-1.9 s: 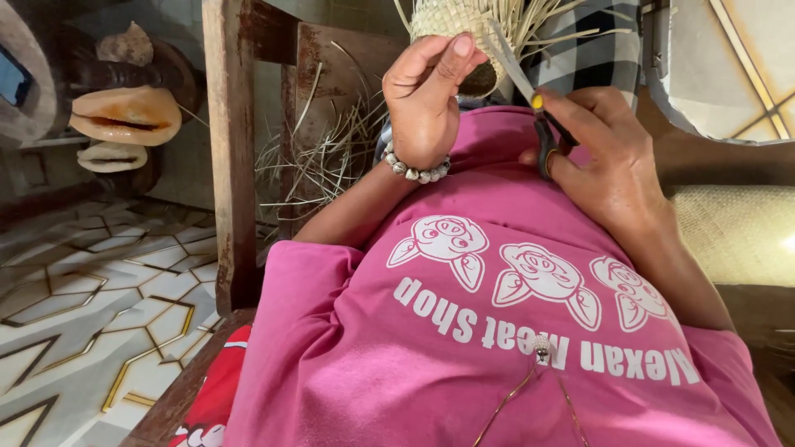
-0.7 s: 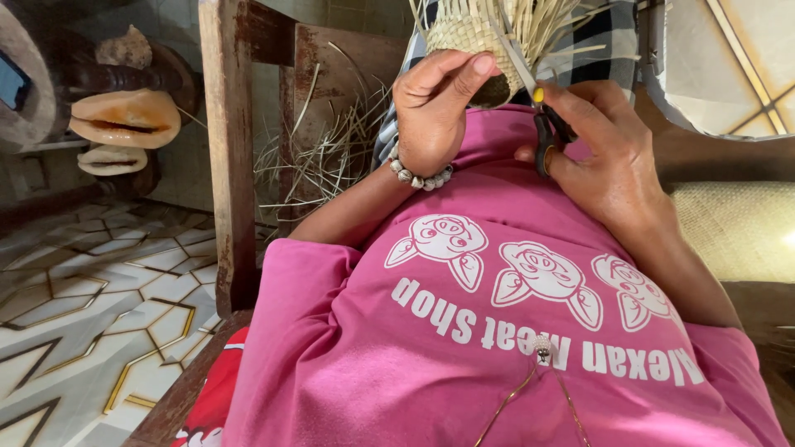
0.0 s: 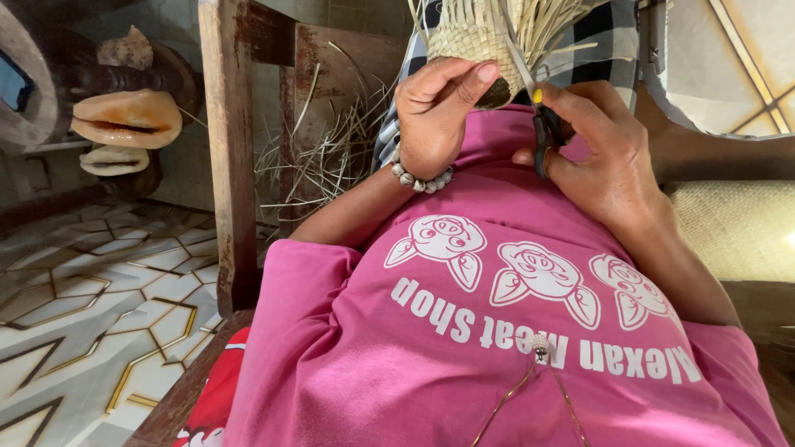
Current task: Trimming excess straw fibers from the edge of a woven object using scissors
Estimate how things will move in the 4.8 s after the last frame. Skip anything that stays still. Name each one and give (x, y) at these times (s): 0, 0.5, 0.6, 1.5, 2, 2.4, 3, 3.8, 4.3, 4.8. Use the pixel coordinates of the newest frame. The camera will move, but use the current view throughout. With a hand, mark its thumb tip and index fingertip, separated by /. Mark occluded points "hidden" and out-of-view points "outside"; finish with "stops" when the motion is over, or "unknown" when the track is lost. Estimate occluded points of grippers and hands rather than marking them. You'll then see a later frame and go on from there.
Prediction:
black-handled scissors: (537, 97) (538, 98) (538, 100) (541, 99) (544, 101) (553, 99) (549, 101) (549, 95) (547, 101) (542, 100)
left hand: (491, 79)/(481, 68) (496, 80)/(483, 65) (497, 78)/(484, 63) (500, 75)/(489, 66) (496, 70)/(493, 64) (469, 50)/(466, 43) (488, 70)/(479, 60) (492, 72)/(485, 63) (501, 74)/(497, 67) (504, 73)/(503, 66)
right hand: (516, 153)/(544, 90) (513, 163)/(541, 95) (517, 164)/(533, 98) (520, 162)/(527, 97) (529, 169)/(533, 102) (541, 164)/(554, 106) (528, 166)/(545, 96) (530, 143)/(558, 86) (524, 160)/(545, 95) (520, 160)/(531, 95)

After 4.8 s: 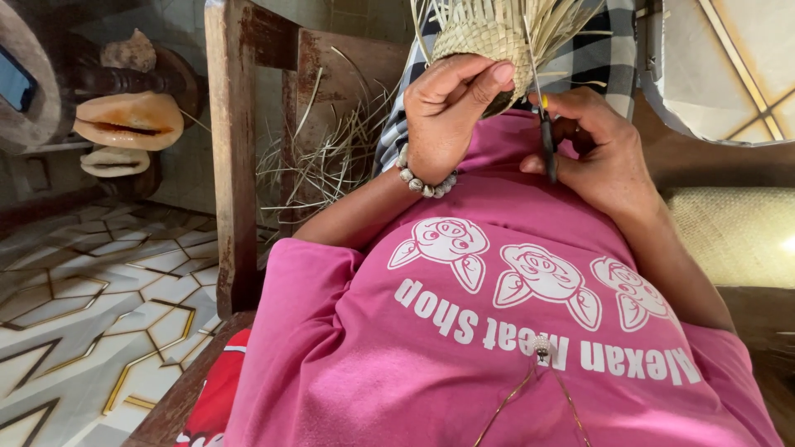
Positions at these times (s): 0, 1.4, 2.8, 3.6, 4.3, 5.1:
woven straw pouch with loose fibers: (484, 35) (481, 25) (469, 27) (476, 29) (481, 18) (467, 13)
black-handled scissors: (543, 104) (567, 81) (544, 100) (534, 100) (558, 90) (531, 105)
left hand: (506, 77)/(506, 70) (479, 54)/(464, 44) (496, 77)/(479, 66) (494, 78)/(475, 65) (453, 41)/(444, 25) (451, 47)/(438, 31)
right hand: (521, 162)/(532, 99) (538, 135)/(571, 79) (539, 143)/(552, 91) (516, 156)/(540, 94) (528, 147)/(563, 88) (523, 156)/(534, 102)

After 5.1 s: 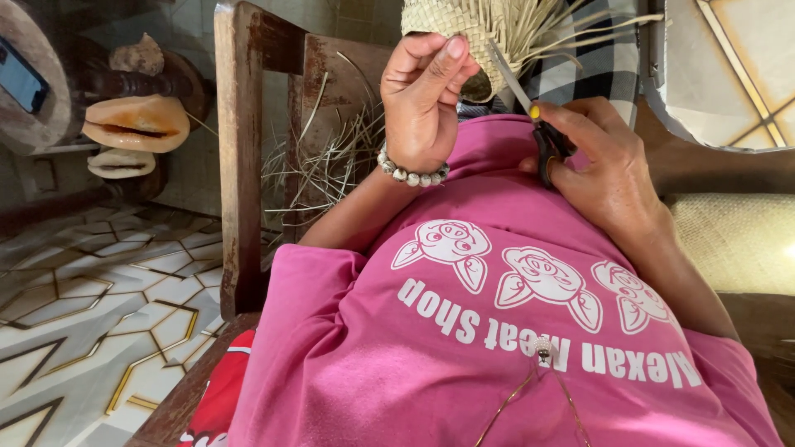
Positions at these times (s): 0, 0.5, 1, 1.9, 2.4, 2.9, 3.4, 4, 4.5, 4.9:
woven straw pouch with loose fibers: (472, 22) (474, 26) (482, 29) (489, 29) (483, 28) (476, 31) (495, 48) (787, 55) outside (770, 84)
black-handled scissors: (534, 112) (536, 108) (536, 107) (558, 96) (528, 114) (542, 111) (666, 120) (738, 212) (743, 213) (729, 207)
left hand: (456, 55)/(443, 40) (468, 60)/(456, 49) (477, 64)/(467, 52) (467, 54)/(458, 43) (451, 42)/(441, 44) (462, 55)/(452, 48) (410, 59)/(409, 42) (769, 123)/(725, 119) (778, 151)/(744, 143) (761, 159)/(734, 150)
right hand: (525, 162)/(537, 109) (523, 157)/(541, 103) (517, 165)/(536, 105) (528, 151)/(557, 93) (525, 165)/(532, 112) (537, 158)/(547, 106) (602, 127)/(689, 82) (685, 236)/(769, 209) (674, 243)/(768, 210) (661, 238)/(754, 200)

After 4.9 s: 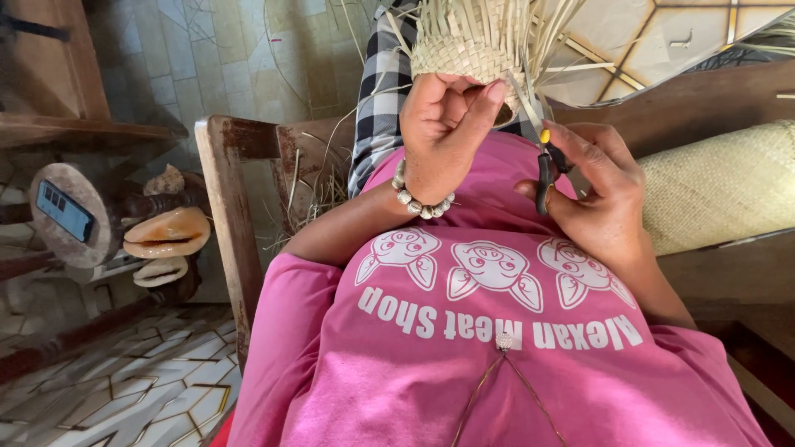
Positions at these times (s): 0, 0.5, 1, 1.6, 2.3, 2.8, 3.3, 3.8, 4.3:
woven straw pouch with loose fibers: (470, 45) (477, 47) (479, 49) outside outside (443, 17) (449, 31) (442, 41) (437, 43)
black-handled scissors: (544, 138) (539, 135) (535, 130) (646, 114) (642, 84) (583, 135) (528, 127) (527, 134) (548, 121)
left hand: (498, 92)/(482, 93) (500, 97)/(484, 94) (505, 97)/(487, 99) (447, 68)/(459, 50) (474, 55)/(470, 19) (464, 86)/(439, 43) (457, 65)/(449, 75) (466, 75)/(460, 81) (458, 76)/(444, 90)
right hand: (518, 180)/(551, 126) (513, 187)/(544, 127) (507, 181)/(538, 125) (589, 161)/(662, 94) (581, 133)/(639, 80) (541, 166)/(581, 105) (545, 170)/(537, 120) (546, 172)/(536, 130) (543, 161)/(556, 115)

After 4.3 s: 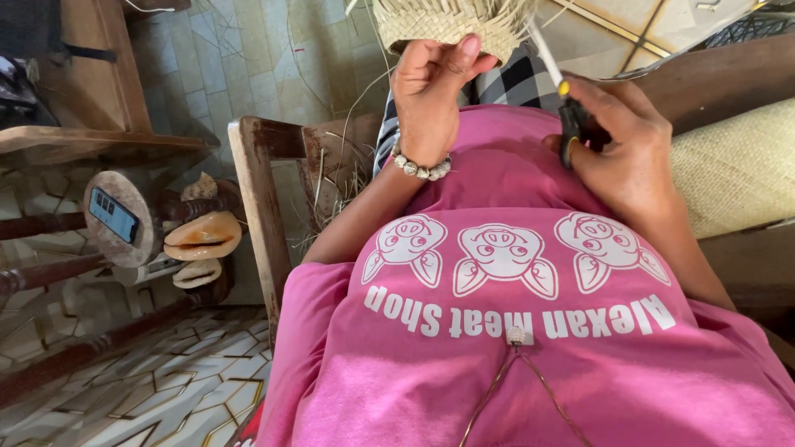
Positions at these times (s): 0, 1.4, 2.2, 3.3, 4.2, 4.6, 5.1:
woven straw pouch with loose fibers: (450, 20) (452, 26) outside outside outside (435, 21) (433, 32)
black-handled scissors: (563, 89) (550, 101) outside (584, 12) (543, 72) (527, 95) (531, 97)
left hand: (471, 50)/(458, 66) (466, 53)/(457, 56) (534, 79)/(512, 92) (531, 76)/(517, 63) (446, 46)/(424, 78) (445, 53)/(439, 68) (448, 56)/(447, 62)
right hand: (560, 132)/(570, 82) (577, 146)/(557, 95) (593, 76)/outside (547, 87)/(581, 31) unknown

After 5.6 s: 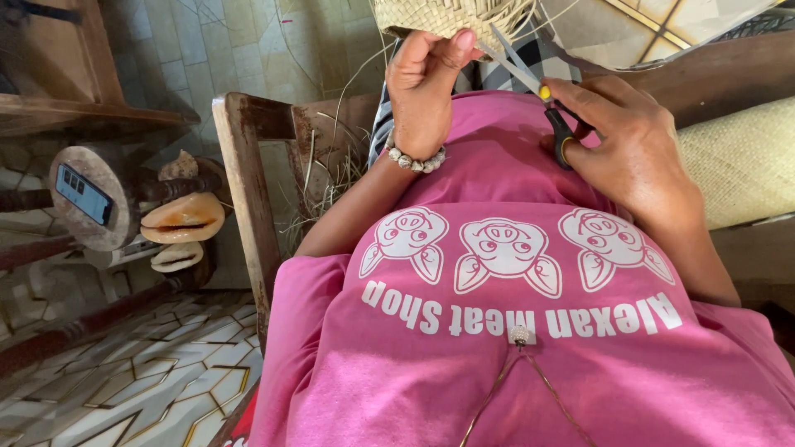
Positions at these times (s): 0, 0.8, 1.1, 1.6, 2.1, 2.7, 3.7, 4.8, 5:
black-handled scissors: (544, 93) (541, 95) (536, 90) (527, 80) (529, 83) (536, 94) (540, 93) stops
left hand: (467, 42)/(465, 45) (469, 46)/(462, 63) (475, 48)/(465, 65) (481, 55)/(466, 68) (480, 49)/(458, 67) (458, 32)/(450, 54) (467, 44)/(461, 66) (482, 58)/(468, 74) (482, 56)/(467, 74)
right hand: (565, 133)/(550, 85) (570, 133)/(548, 88) (556, 129)/(540, 79) (523, 130)/(530, 76) (520, 141)/(527, 80) (550, 136)/(542, 85) (559, 138)/(546, 81) (563, 137)/(549, 82) (555, 137)/(548, 81)

